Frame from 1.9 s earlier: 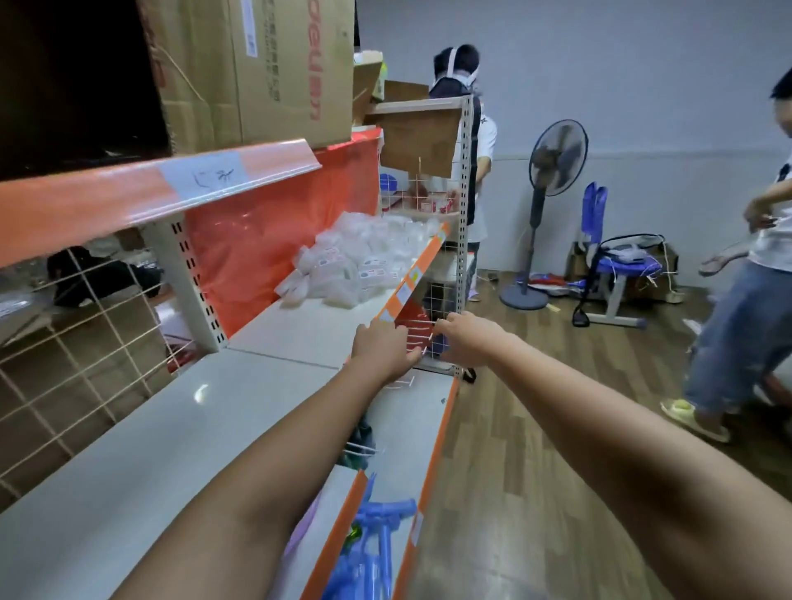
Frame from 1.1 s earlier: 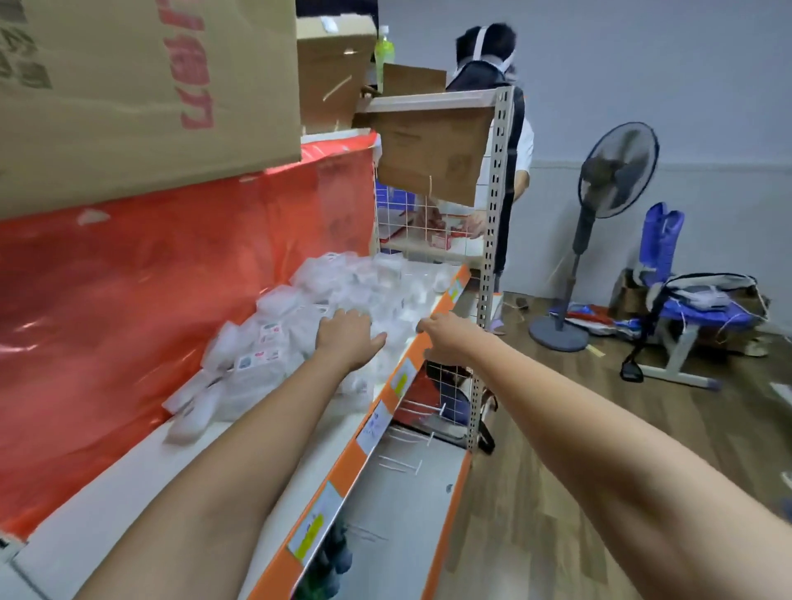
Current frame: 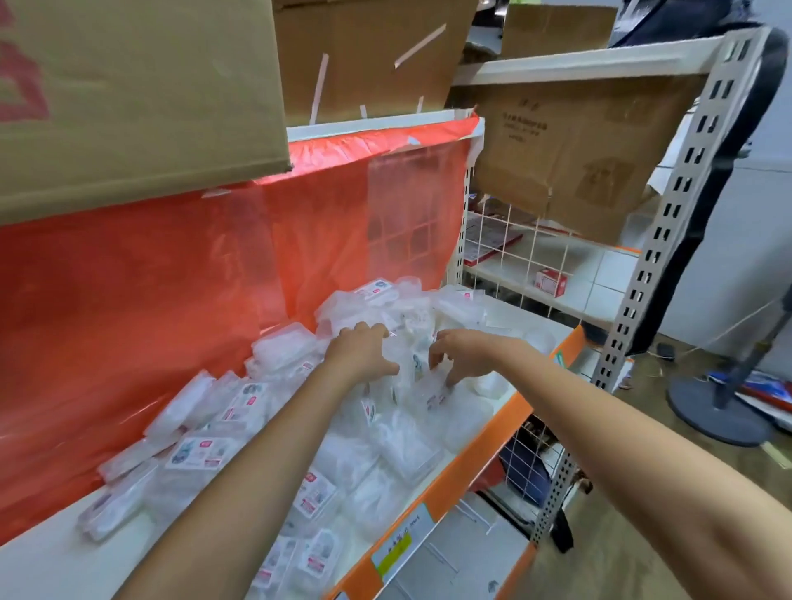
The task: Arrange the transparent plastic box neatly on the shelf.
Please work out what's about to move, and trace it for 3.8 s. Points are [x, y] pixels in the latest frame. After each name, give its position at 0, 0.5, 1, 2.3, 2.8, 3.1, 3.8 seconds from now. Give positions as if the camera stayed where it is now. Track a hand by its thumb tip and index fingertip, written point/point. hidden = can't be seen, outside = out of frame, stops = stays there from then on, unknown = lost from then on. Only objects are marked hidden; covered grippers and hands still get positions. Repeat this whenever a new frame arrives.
clear rectangular labeled plastic box: hidden [367, 314] [358, 328] [373, 331] [383, 332] [381, 336] [284, 405]
clear rectangular labeled plastic box: hidden [420, 328] [429, 309] [431, 306] [422, 322] [421, 317] [350, 357]
left hand: [395, 364]/[385, 329] [361, 314]/[370, 321] [340, 336]/[323, 309] [385, 353]/[348, 317] [394, 356]/[365, 311] [396, 359]/[365, 321] [302, 430]/[255, 393]
right hand: [444, 383]/[428, 363] [429, 323]/[422, 313] [435, 313]/[433, 291] [445, 294]/[425, 294] [426, 307]/[422, 308] [420, 342]/[410, 309] [377, 381]/[354, 345]

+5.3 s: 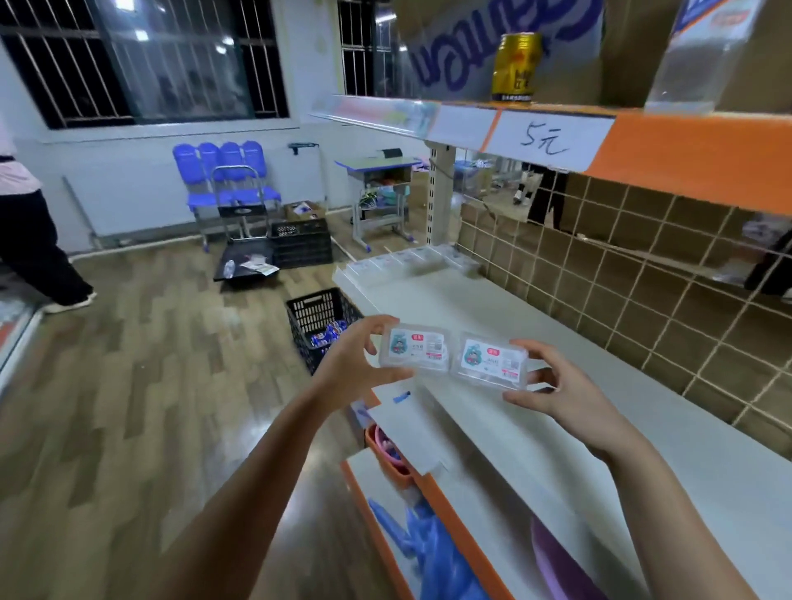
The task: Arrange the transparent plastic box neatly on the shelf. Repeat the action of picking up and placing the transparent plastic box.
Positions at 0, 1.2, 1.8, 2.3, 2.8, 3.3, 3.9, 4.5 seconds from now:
clear rectangular labeled plastic box: [416, 348] [393, 246] [408, 248] [411, 261] [429, 277] [424, 277] [424, 273] [423, 270]
clear rectangular labeled plastic box: [491, 361] [417, 245] [437, 255] stops
left hand: [407, 374]/[398, 325] [382, 255]/[389, 233] [396, 253]/[407, 233] [399, 263]/[415, 244] [415, 276]/[435, 260] [413, 272]/[434, 260] [413, 266]/[425, 262] [457, 302]/[478, 303]
right hand: [504, 395]/[507, 346] [422, 266]/[443, 249] [437, 273]/[462, 262] [438, 279]/[463, 271] [452, 272]/[479, 267] [466, 264]/[492, 260] [463, 258]/[491, 256] [472, 315]/[496, 307]

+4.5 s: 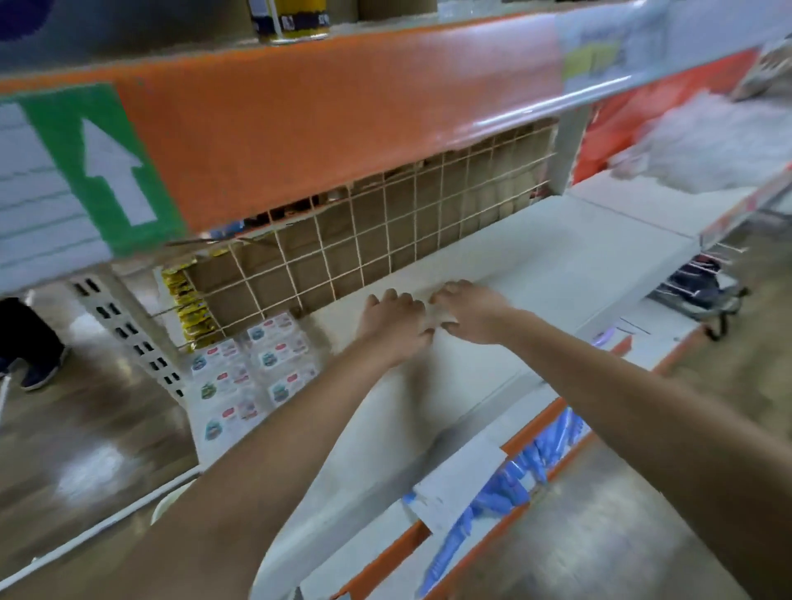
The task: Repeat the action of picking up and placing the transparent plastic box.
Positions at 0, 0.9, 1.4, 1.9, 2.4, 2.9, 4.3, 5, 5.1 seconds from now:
clear rectangular labeled plastic box: hidden hidden hidden hidden hidden [763, 112] outside stops
left hand: [430, 326]/[420, 310] [768, 251]/[749, 240] outside outside outside [759, 110]/[757, 102] [789, 71]/[786, 83] outside/[791, 63] outside/[788, 64]
right hand: [441, 319]/[430, 293] outside outside outside outside outside/[777, 123] outside outside outside

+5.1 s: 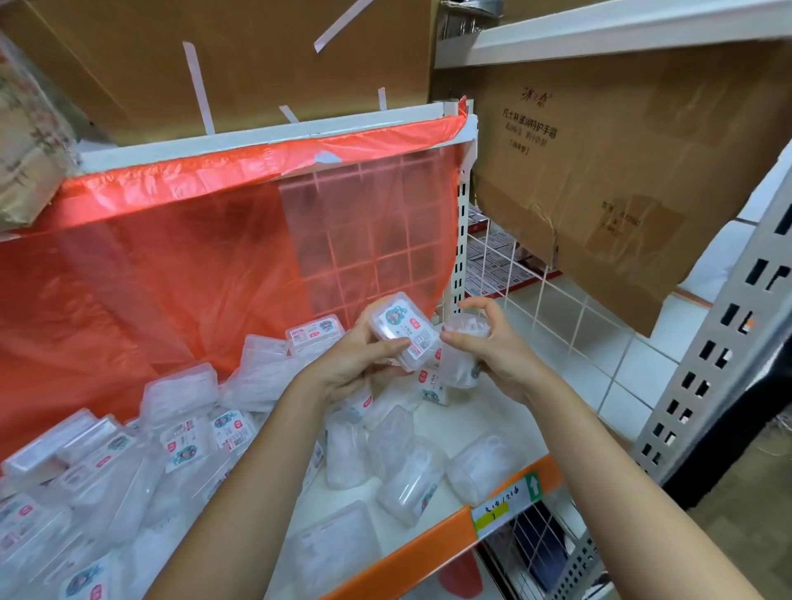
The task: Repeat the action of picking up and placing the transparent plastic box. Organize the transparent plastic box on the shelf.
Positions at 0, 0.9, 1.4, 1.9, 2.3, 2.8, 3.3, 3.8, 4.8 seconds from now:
clear rectangular labeled plastic box: [405, 330] [309, 382] outside hidden hidden hidden hidden hidden hidden
clear cylindrical plastic container: [462, 349] [366, 366] outside hidden hidden hidden hidden hidden hidden
left hand: [409, 343]/[404, 302] [308, 415]/[296, 365] outside unknown
right hand: [434, 335]/[454, 307] [344, 344]/[356, 337] outside unknown

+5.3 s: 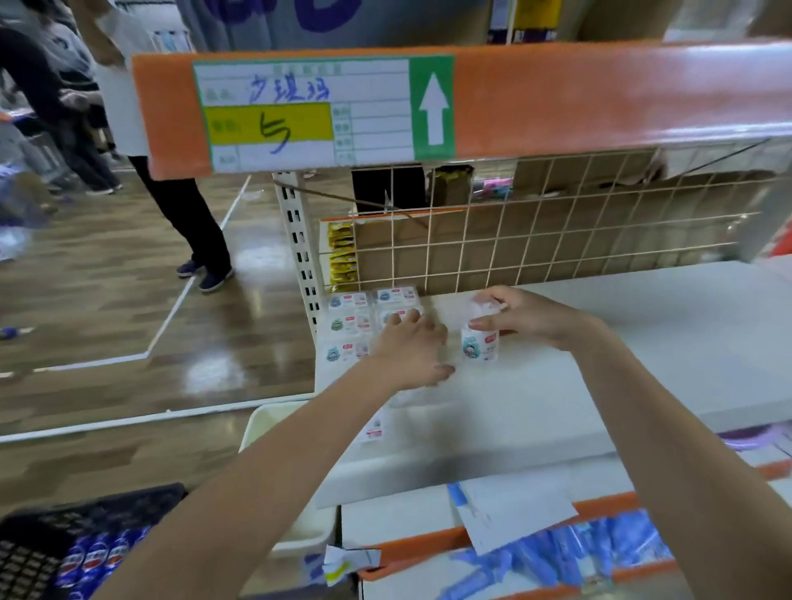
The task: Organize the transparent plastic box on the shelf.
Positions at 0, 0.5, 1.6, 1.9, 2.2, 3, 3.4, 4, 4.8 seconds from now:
clear cylindrical plastic container: [480, 334] [591, 307] [549, 271] [551, 270] [550, 266] hidden hidden hidden hidden
left hand: [451, 363]/[440, 333] [549, 331]/[532, 310] [545, 303]/[522, 289] [553, 305]/[529, 289] [606, 311]/[587, 298] outside outside outside outside
right hand: [468, 324]/[468, 302] [576, 297]/[575, 281] [535, 270]/[538, 251] [544, 268]/[545, 255] [616, 306]/[609, 289] outside outside outside outside

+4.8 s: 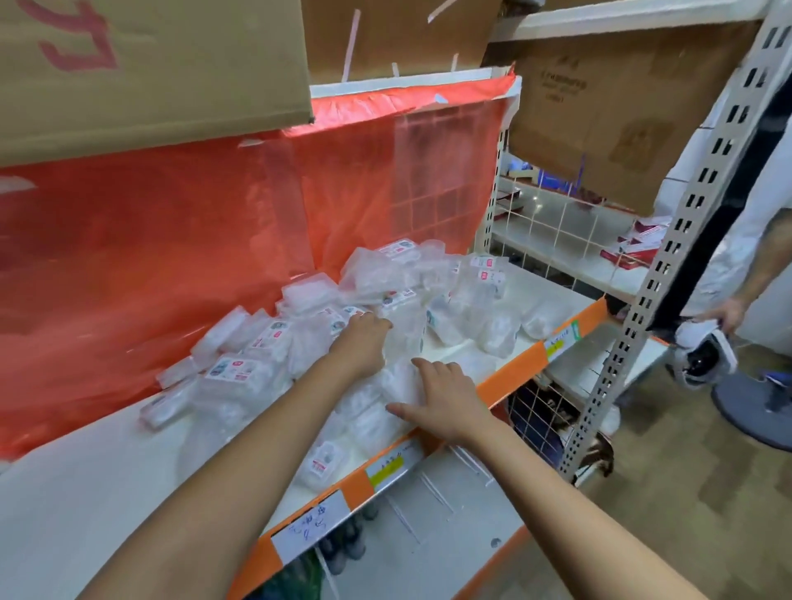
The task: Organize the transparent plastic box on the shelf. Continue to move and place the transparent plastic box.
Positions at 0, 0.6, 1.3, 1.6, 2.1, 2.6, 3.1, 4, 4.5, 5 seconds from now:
clear rectangular labeled plastic box: hidden [375, 337] [374, 403] [359, 410] [374, 420] [396, 426] [401, 401] [389, 385] [367, 388] [237, 481]
clear rectangular labeled plastic box: hidden [436, 350] [451, 384] [440, 396] [453, 380] [447, 384] [438, 391] [422, 402] [449, 358] [350, 420]
left hand: [377, 350]/[388, 320] [377, 356]/[372, 309] [378, 434]/[343, 386] [354, 441]/[319, 385] [348, 405]/[352, 377] [380, 412]/[387, 404] [427, 429]/[384, 391] [404, 406]/[378, 376] [374, 424]/[350, 380] [239, 529]/[204, 461]
right hand: [390, 397]/[413, 352] [435, 372]/[441, 324] [468, 346]/[437, 373] [446, 383]/[445, 383] [458, 387]/[447, 380] [451, 380]/[444, 368] [427, 390]/[419, 372] [412, 416]/[403, 376] [466, 358]/[458, 336] [363, 458]/[350, 381]

